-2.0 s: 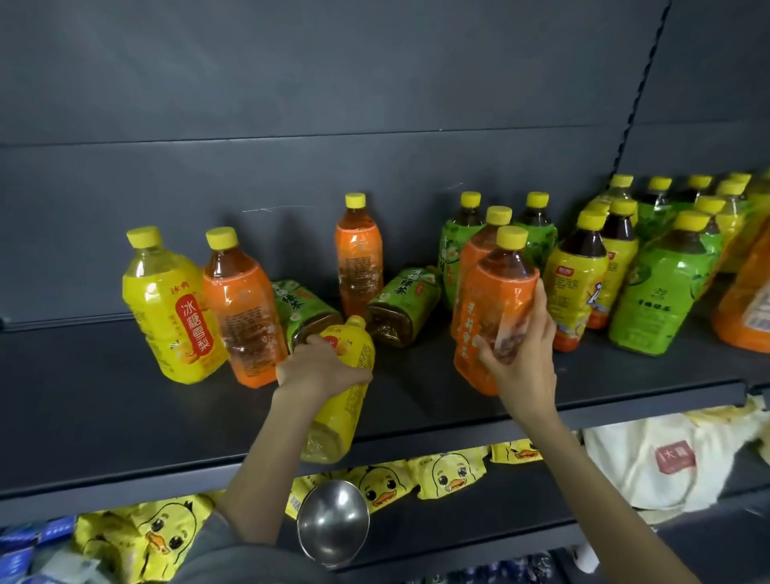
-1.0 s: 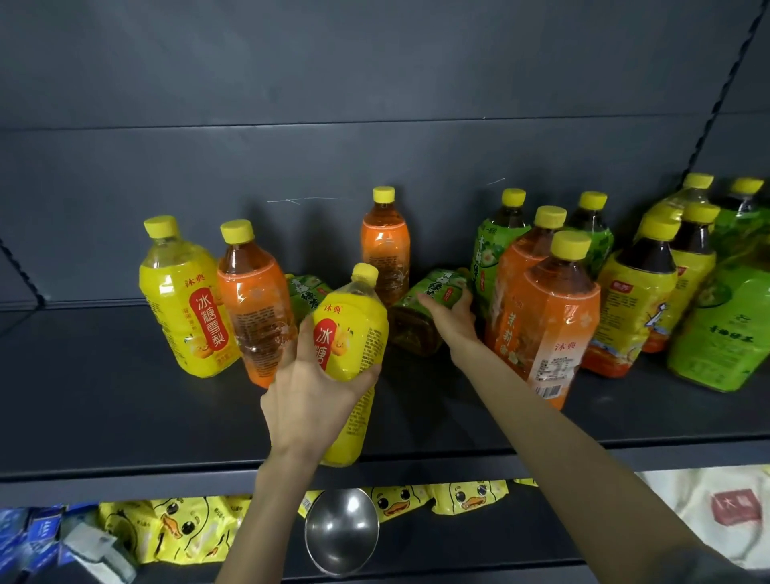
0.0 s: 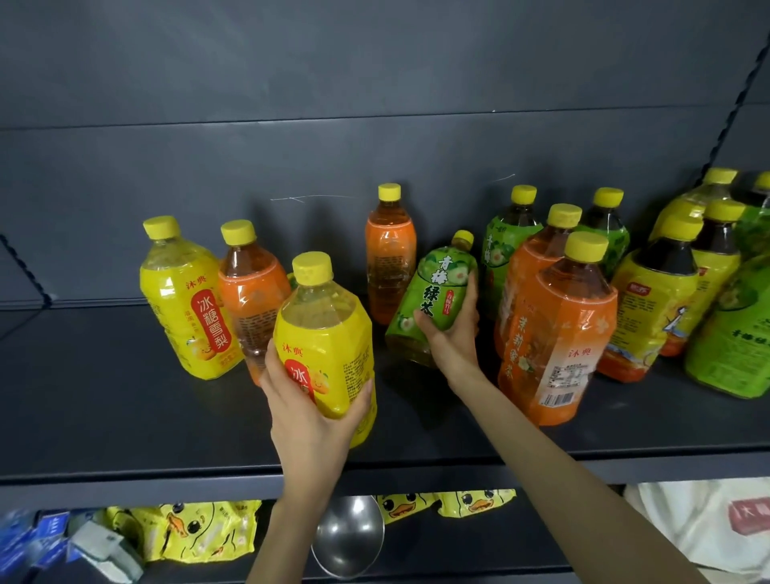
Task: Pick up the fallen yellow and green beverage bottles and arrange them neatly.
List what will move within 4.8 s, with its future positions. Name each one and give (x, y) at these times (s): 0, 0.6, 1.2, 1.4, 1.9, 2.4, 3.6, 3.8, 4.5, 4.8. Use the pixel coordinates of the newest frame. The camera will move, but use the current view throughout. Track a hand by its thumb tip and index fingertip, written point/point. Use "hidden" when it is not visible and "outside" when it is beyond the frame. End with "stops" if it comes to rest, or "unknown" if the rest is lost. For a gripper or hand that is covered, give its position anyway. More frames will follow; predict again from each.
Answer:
yellow pear drink bottle: (325, 355) (313, 358) (250, 367) (245, 366) stops
green tea bottle: (434, 300) (439, 300) (447, 290) stops
green tea bottle: (312, 314) (312, 314) (312, 314) (312, 314) (315, 318) (339, 341) (339, 313) (345, 300) (360, 302) (357, 303)
left hand: (380, 378)/(280, 331) (366, 388)/(258, 338) (304, 395)/(188, 358) (299, 395)/(184, 357) (300, 393)/(185, 349) (300, 390)/(189, 351) (298, 397)/(188, 353) (299, 398)/(188, 354) (297, 396)/(184, 355) (298, 397)/(183, 359)
right hand: (411, 312)/(472, 269) (416, 353)/(459, 286) (440, 347)/(474, 281) (391, 358)/(383, 315) (310, 329)/(323, 295) (346, 363)/(350, 324) (322, 313)/(343, 257) (328, 308)/(357, 252) (336, 327)/(376, 275) (352, 337)/(383, 278)

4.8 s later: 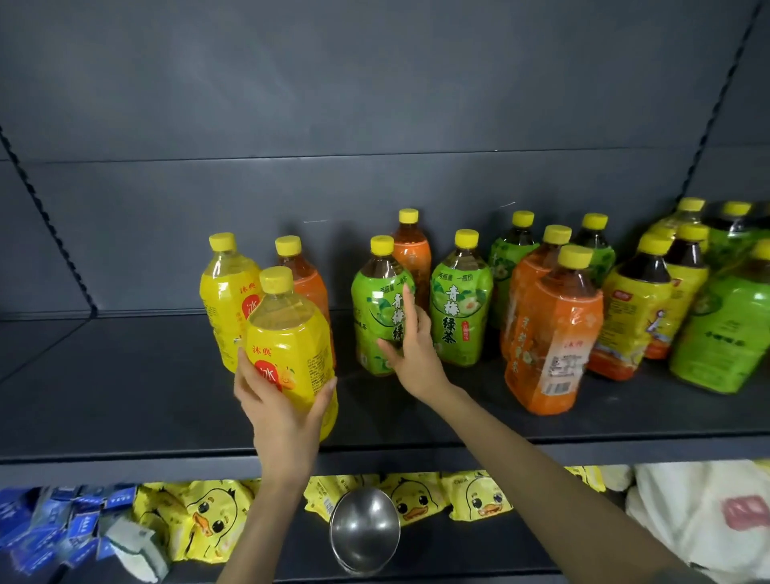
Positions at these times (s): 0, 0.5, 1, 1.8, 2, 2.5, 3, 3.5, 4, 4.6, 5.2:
yellow pear drink bottle: (290, 355) (306, 373) stops
orange jasmine tea bottle: (556, 334) (556, 334) (556, 334) (561, 337) (564, 336) (559, 338) (552, 362) (590, 445) outside outside outside
yellow-label iced black tea bottle: (632, 311) (632, 311) (632, 311) (631, 311) (625, 312) (643, 333) (679, 360) outside outside outside outside
left hand: (338, 382)/(244, 347) (427, 420)/(395, 364) (543, 380)/(490, 326) (616, 368)/(517, 319) (618, 377)/(527, 318) (616, 384)/(519, 334) (605, 396)/(508, 351) (687, 510)/(528, 411) outside/(722, 404) outside outside
right hand: (378, 337)/(407, 285) (486, 380)/(482, 357) (657, 340)/(670, 313) (628, 311)/(664, 260) (615, 322)/(664, 264) (628, 356)/(699, 293) (662, 381)/(730, 312) outside outside outside outside

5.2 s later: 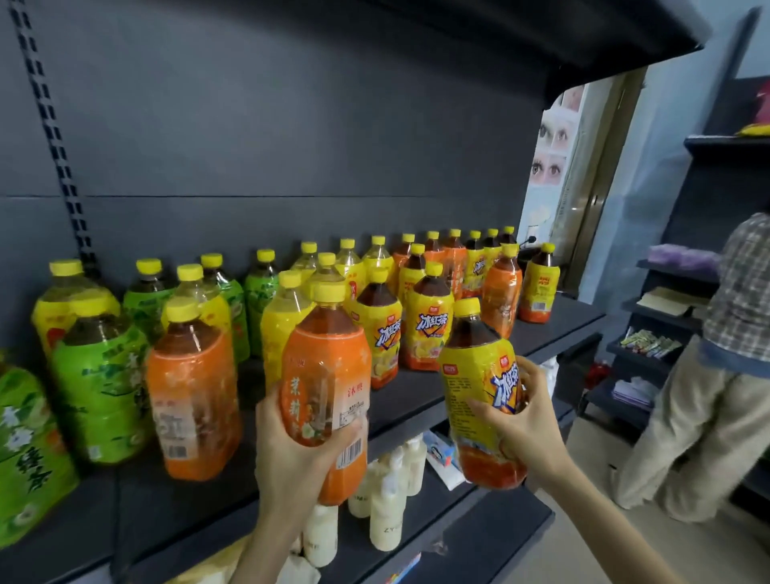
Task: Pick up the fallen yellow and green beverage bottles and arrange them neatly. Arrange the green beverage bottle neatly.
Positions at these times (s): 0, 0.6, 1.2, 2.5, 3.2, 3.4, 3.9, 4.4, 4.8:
orange jasmine tea bottle: (326, 393) (413, 336) (439, 324) (424, 316) stops
yellow-label iced black tea bottle: (482, 395) (509, 334) (491, 305) (454, 301) (455, 301) (455, 301) (455, 301) hidden hidden
left hand: (361, 430)/(292, 374) (449, 357)/(386, 327) (475, 333)/(408, 324) (438, 344)/(404, 321) (391, 367)/(367, 355) (339, 444)/(298, 421) outside outside unknown
right hand: (468, 408)/(502, 362) (501, 342)/(521, 310) (487, 315)/(499, 285) (449, 318)/(470, 288) (493, 341)/(480, 326) (481, 364)/(465, 346) (404, 495)/(377, 447) (189, 583)/(178, 524) outside

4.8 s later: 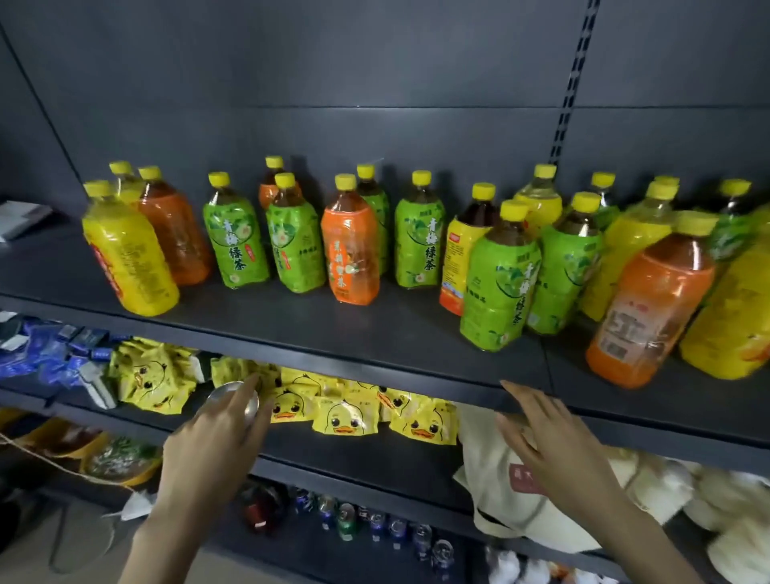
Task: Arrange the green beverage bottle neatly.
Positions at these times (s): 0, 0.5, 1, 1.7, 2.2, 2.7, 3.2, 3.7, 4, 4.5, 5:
green tea bottle: (295, 237) (295, 237) (295, 237) (295, 237) (287, 241) (293, 248) (270, 280) (305, 315) (414, 419) outside outside
green tea bottle: (235, 234) (235, 234) (235, 234) (235, 234) (237, 236) (235, 240) (214, 260) (226, 273) (298, 316) (498, 412) (759, 415)
left hand: (271, 406)/(258, 381) (145, 348)/(147, 325) (186, 293)/(184, 278) (243, 221)/(200, 178) (243, 243)/(208, 202) (242, 254)/(210, 225) (204, 271)/(204, 243) (203, 281)/(232, 254) (273, 330)/(310, 287) (505, 442)/(502, 370) outside/(754, 368)
right hand: (497, 419)/(497, 381) (336, 371)/(362, 337) (267, 299)/(290, 278) (257, 226)/(276, 178) (260, 230)/(278, 178) (255, 247)/(297, 211) (218, 278)/(268, 256) (250, 306)/(311, 292) (356, 406)/(435, 387) outside outside

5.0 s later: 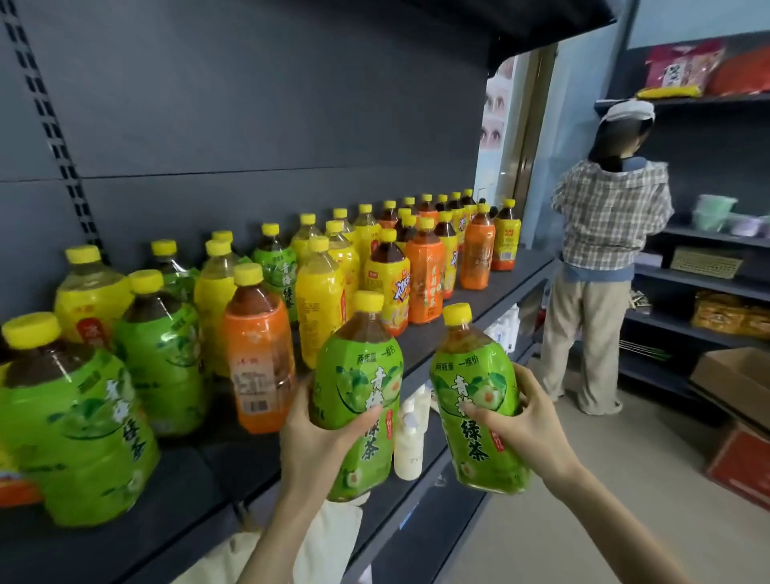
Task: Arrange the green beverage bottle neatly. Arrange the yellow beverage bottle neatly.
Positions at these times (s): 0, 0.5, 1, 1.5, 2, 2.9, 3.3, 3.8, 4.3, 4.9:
green tea bottle: (478, 403) (434, 337) (378, 314) (372, 307) stops
green tea bottle: (357, 400) (368, 327) (348, 317) (334, 314) (333, 316) stops
left hand: (381, 414)/(339, 367) (391, 340)/(342, 312) (375, 322)/(315, 313) (365, 322)/(294, 319) (349, 358)/(305, 338) outside unknown
right hand: (457, 413)/(486, 369) (430, 337)/(440, 307) (384, 312)/(391, 282) (379, 313)/(393, 275) (385, 342)/(396, 291) (420, 441)/(356, 410) outside/(201, 556) outside unknown

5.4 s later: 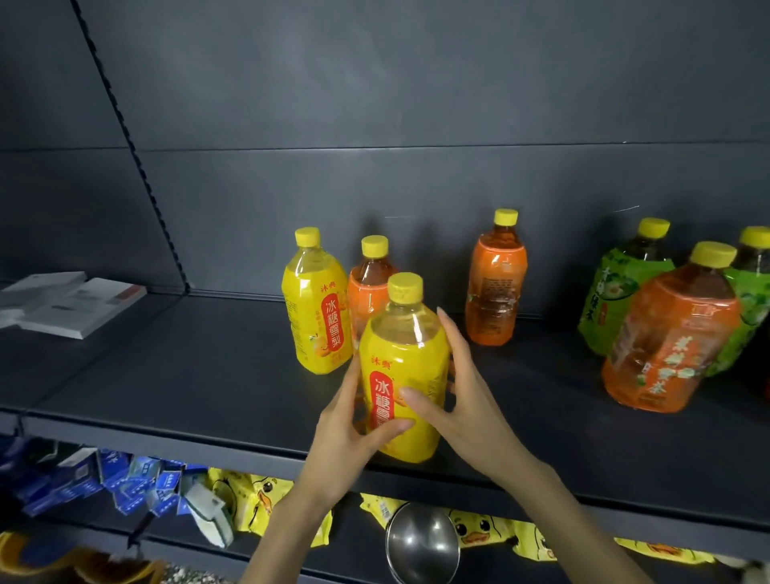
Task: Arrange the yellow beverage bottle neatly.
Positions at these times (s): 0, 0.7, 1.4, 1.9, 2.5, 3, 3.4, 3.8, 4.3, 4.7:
yellow pear drink bottle: (404, 373) (442, 370) (442, 369) (464, 397) (680, 528) outside hidden outside outside hidden
yellow pear drink bottle: (318, 305) (316, 305) (312, 338) (316, 389) (426, 453) outside outside outside outside outside
left hand: (411, 420)/(371, 345) (333, 322)/(270, 290) (340, 356)/(286, 324) (341, 442)/(299, 375) (447, 540)/(419, 434) outside unknown
right hand: (398, 391)/(434, 307) (434, 381)/(470, 305) (429, 405)/(468, 336) (445, 454)/(485, 387) (672, 560)/(700, 528) outside unknown

